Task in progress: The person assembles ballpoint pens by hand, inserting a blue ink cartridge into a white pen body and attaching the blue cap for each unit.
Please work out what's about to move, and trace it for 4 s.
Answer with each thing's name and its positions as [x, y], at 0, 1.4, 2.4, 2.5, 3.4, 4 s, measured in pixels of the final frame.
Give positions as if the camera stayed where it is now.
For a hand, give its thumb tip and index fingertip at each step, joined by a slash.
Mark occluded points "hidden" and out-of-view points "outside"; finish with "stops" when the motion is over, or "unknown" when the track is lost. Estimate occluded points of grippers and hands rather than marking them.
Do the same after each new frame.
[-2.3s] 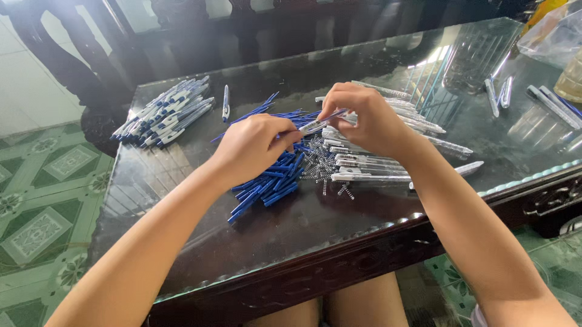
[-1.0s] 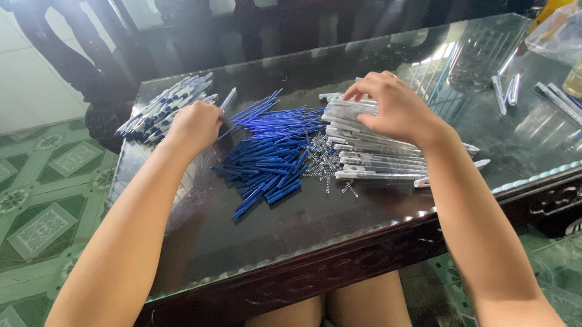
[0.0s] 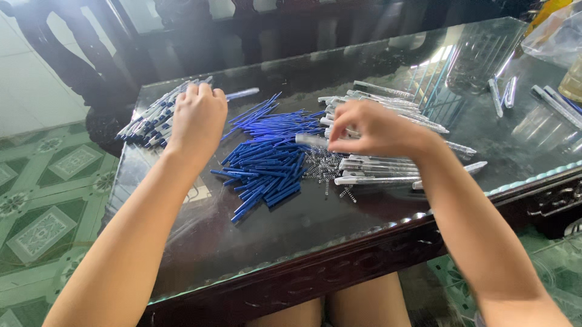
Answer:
white and blue pen: [229, 96] [322, 128] [354, 115] [354, 119] [354, 121] [354, 126]
left hand: [204, 121]/[211, 109] [283, 119]/[275, 134] [248, 164]/[235, 171] [265, 151]/[243, 152] [252, 118]/[258, 120] [191, 117]/[177, 112]
right hand: [329, 150]/[335, 151] [315, 130]/[317, 130] [338, 111]/[317, 105] [336, 116]/[313, 112] [340, 123]/[320, 120] [346, 135]/[337, 133]

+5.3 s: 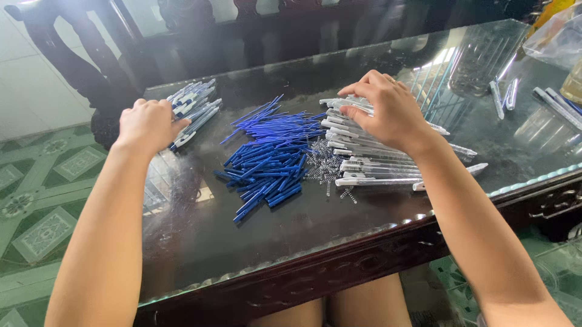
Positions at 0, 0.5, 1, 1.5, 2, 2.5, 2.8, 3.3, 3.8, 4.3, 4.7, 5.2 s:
white and blue pen: hidden [207, 91] [319, 121] [322, 129] [350, 119] [354, 109] [348, 123] [353, 124] hidden hidden hidden hidden
white and blue pen: hidden hidden hidden hidden hidden hidden hidden hidden hidden [197, 122] [212, 91] [320, 120]
blue ink cartridge: hidden hidden hidden hidden [293, 111] [304, 95] hidden hidden hidden hidden hidden hidden
left hand: [184, 124]/[166, 120] [187, 95]/[179, 85] [287, 120]/[274, 125] [294, 131]/[272, 137] [236, 124]/[235, 144] [240, 134]/[236, 153] [278, 141]/[264, 140] [253, 120]/[251, 115] [196, 134]/[176, 122] [189, 137]/[181, 135] [191, 115]/[189, 112] [290, 117]/[277, 127]
right hand: [340, 106]/[342, 95] [338, 105]/[336, 88] [317, 125]/[316, 125] [314, 129]/[316, 132] [335, 115]/[312, 107] [351, 104]/[325, 98] [330, 118]/[309, 121] [342, 133]/[329, 135] [362, 106]/[333, 95] [353, 118]/[343, 94] [341, 112]/[337, 95] [320, 124]/[320, 117]

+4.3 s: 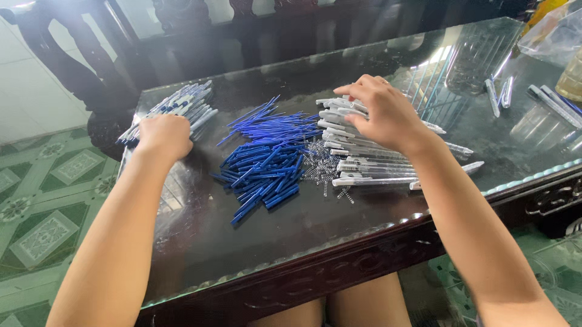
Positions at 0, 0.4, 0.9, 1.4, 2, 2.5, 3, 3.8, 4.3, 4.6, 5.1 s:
white and blue pen: [194, 124] [207, 93] [316, 121] [316, 130] [344, 117] [339, 123] [350, 118] hidden hidden hidden hidden
white and blue pen: hidden hidden hidden hidden hidden hidden hidden hidden [245, 96] [315, 116] [318, 127]
left hand: [185, 140]/[178, 137] [187, 117]/[185, 115] [285, 118]/[272, 129] [276, 136]/[270, 142] [230, 139]/[220, 160] [262, 126]/[265, 130] [225, 126]/[209, 117] [180, 148]/[170, 147] [219, 99]/[219, 102] [294, 116]/[295, 112] [273, 117]/[270, 134]
right hand: [349, 118]/[338, 94] [337, 112]/[333, 95] [316, 124]/[316, 117] [308, 132]/[307, 130] [342, 116]/[311, 107] [328, 126]/[300, 123] [347, 118]/[328, 122] [345, 112]/[339, 98] [317, 119]/[318, 79] [320, 118]/[319, 115] [311, 133]/[311, 128]

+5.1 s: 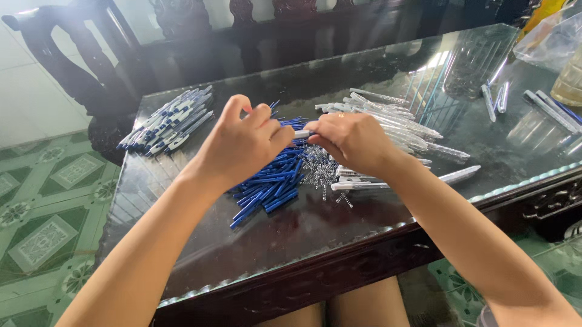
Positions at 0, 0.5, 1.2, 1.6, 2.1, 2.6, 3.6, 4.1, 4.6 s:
white and blue pen: [318, 133] [328, 133] [332, 138] [342, 132] [344, 136] [342, 140] hidden hidden hidden
left hand: [274, 123]/[271, 139] [268, 137]/[255, 149] [281, 145]/[275, 150] [250, 131]/[254, 139] [243, 133]/[247, 139] [239, 132]/[242, 138] [180, 141]/[156, 150] [183, 149]/[170, 149] [241, 117]/[244, 121]
right hand: [311, 138]/[311, 133] [321, 133]/[301, 128] [319, 143]/[288, 139] [323, 138]/[313, 136] [320, 147]/[317, 136] [325, 153]/[326, 153] [358, 107]/[348, 100] [350, 105]/[346, 96] [306, 124]/[301, 84]

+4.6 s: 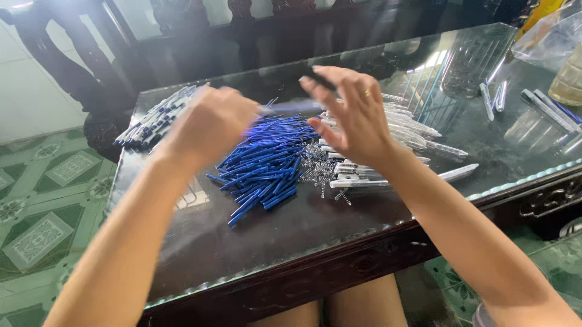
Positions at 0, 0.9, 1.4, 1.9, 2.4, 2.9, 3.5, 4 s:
white and blue pen: [282, 107] [320, 129] [339, 124] [341, 131] [333, 142] [333, 141] [360, 99] hidden
left hand: [240, 113]/[243, 117] [276, 135]/[265, 157] [254, 170]/[237, 178] [251, 137]/[253, 137] [271, 142]/[272, 139] [269, 142]/[271, 140] [224, 122]/[213, 115] [186, 149]/[175, 148]
right hand: [306, 120]/[302, 79] [305, 132]/[299, 128] [326, 124]/[304, 121] [329, 137]/[317, 136] [307, 155]/[311, 150] [313, 153]/[314, 149] [353, 106]/[339, 96] [353, 107]/[345, 88]

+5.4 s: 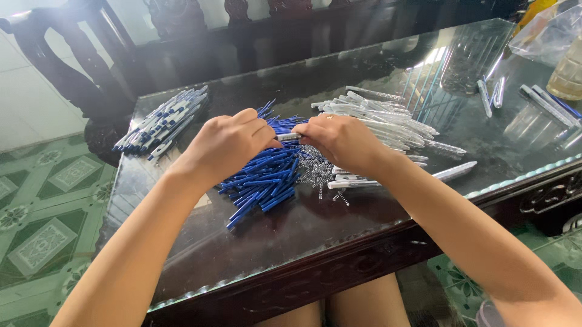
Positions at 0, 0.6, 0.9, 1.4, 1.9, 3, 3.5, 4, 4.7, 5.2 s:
white and blue pen: [309, 135] [335, 125] [334, 126] [332, 131] [334, 130] [353, 120] hidden hidden hidden hidden
left hand: [272, 133]/[257, 142] [232, 138]/[229, 160] [243, 164]/[240, 168] [263, 127]/[265, 130] [274, 137]/[277, 138] [169, 137]/[154, 132] [165, 137]/[154, 130] [160, 123]/[142, 128] [286, 129]/[277, 136] [270, 124]/[260, 136]
right hand: [304, 139]/[302, 135] [320, 125]/[293, 112] [322, 127]/[293, 114] [316, 140]/[296, 129] [320, 135]/[306, 132] [342, 107]/[331, 99] [335, 111]/[334, 99] [335, 111]/[331, 95] [307, 131]/[288, 129] [297, 139]/[280, 124]

